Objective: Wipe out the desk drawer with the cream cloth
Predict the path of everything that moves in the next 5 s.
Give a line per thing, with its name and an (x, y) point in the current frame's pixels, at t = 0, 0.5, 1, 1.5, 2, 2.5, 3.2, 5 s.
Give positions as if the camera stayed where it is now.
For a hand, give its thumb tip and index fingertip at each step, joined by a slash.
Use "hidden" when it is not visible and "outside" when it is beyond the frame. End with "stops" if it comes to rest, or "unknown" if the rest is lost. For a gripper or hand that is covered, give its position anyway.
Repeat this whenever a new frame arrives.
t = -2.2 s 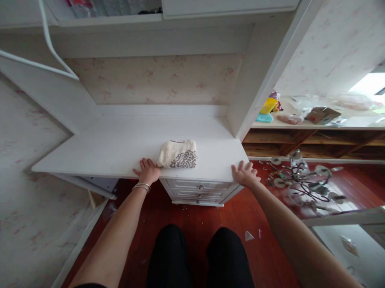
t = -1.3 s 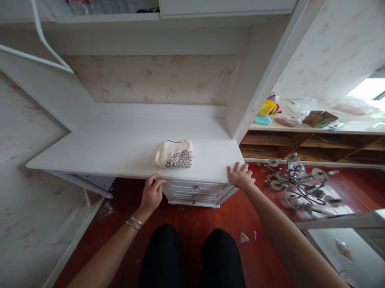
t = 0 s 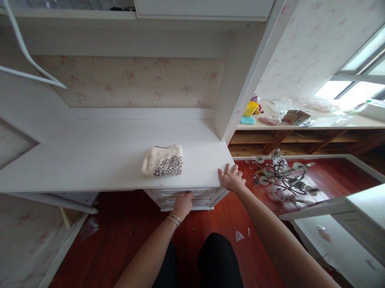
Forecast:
cream cloth with dark pattern: (163, 161) (163, 161) (163, 161) (163, 161) (162, 162) (162, 169) (173, 211) (174, 250)
wooden desk drawer with white front: (185, 194) (191, 216) (192, 229) (194, 248) (193, 248) (189, 250) stops
left hand: (189, 200)/(193, 199) (185, 264)/(198, 246) unknown
right hand: (219, 168)/(228, 164) (220, 168)/(229, 165) (220, 168)/(229, 165) (220, 168)/(229, 165) (165, 181)/(165, 167) (162, 184)/(155, 175) (165, 238)/(160, 212) (160, 286)/(161, 262)

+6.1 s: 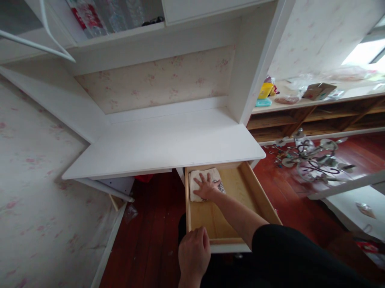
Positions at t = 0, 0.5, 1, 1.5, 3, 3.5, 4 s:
cream cloth with dark pattern: (206, 184) (230, 182) (240, 212) (221, 213) (229, 182) (237, 201) (231, 212)
right hand: (194, 192)/(195, 179) (228, 193)/(222, 191) (237, 232)/(229, 203) (210, 231)/(207, 205) (223, 190)/(219, 176) (232, 218)/(226, 196) (217, 230)/(213, 204)

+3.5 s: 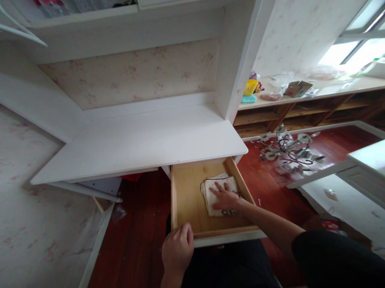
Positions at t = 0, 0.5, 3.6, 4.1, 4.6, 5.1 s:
cream cloth with dark pattern: (221, 196) (214, 207) hidden (190, 182) (207, 179) (203, 188)
right hand: (215, 213)/(211, 191) (201, 225)/(198, 200) unknown

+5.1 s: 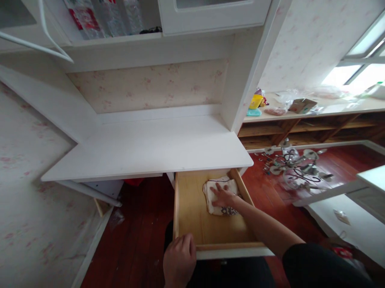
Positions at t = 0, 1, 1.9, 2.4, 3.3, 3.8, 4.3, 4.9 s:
cream cloth with dark pattern: (207, 198) (197, 218) (194, 191) (218, 187) (226, 209) (223, 218) (199, 218) (194, 190)

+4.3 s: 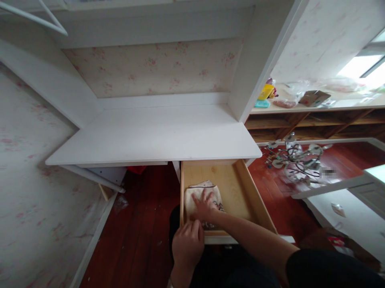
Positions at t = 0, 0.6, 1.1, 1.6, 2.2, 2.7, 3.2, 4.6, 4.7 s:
cream cloth with dark pattern: (203, 205) (199, 178) (213, 177) (224, 179) (231, 206) hidden hidden (231, 203) (231, 207)
right hand: (190, 220)/(192, 196) (185, 186)/(191, 170) (202, 184)/(205, 169) (214, 187)/(216, 171) (222, 222)/(222, 194) unknown

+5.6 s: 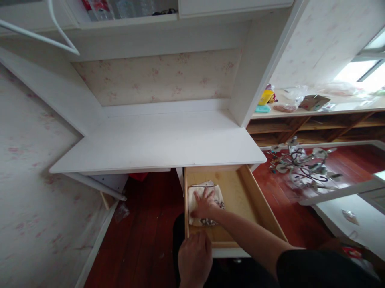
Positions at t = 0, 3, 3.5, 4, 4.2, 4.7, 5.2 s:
cream cloth with dark pattern: hidden hidden hidden hidden (239, 215) (214, 215) (205, 199)

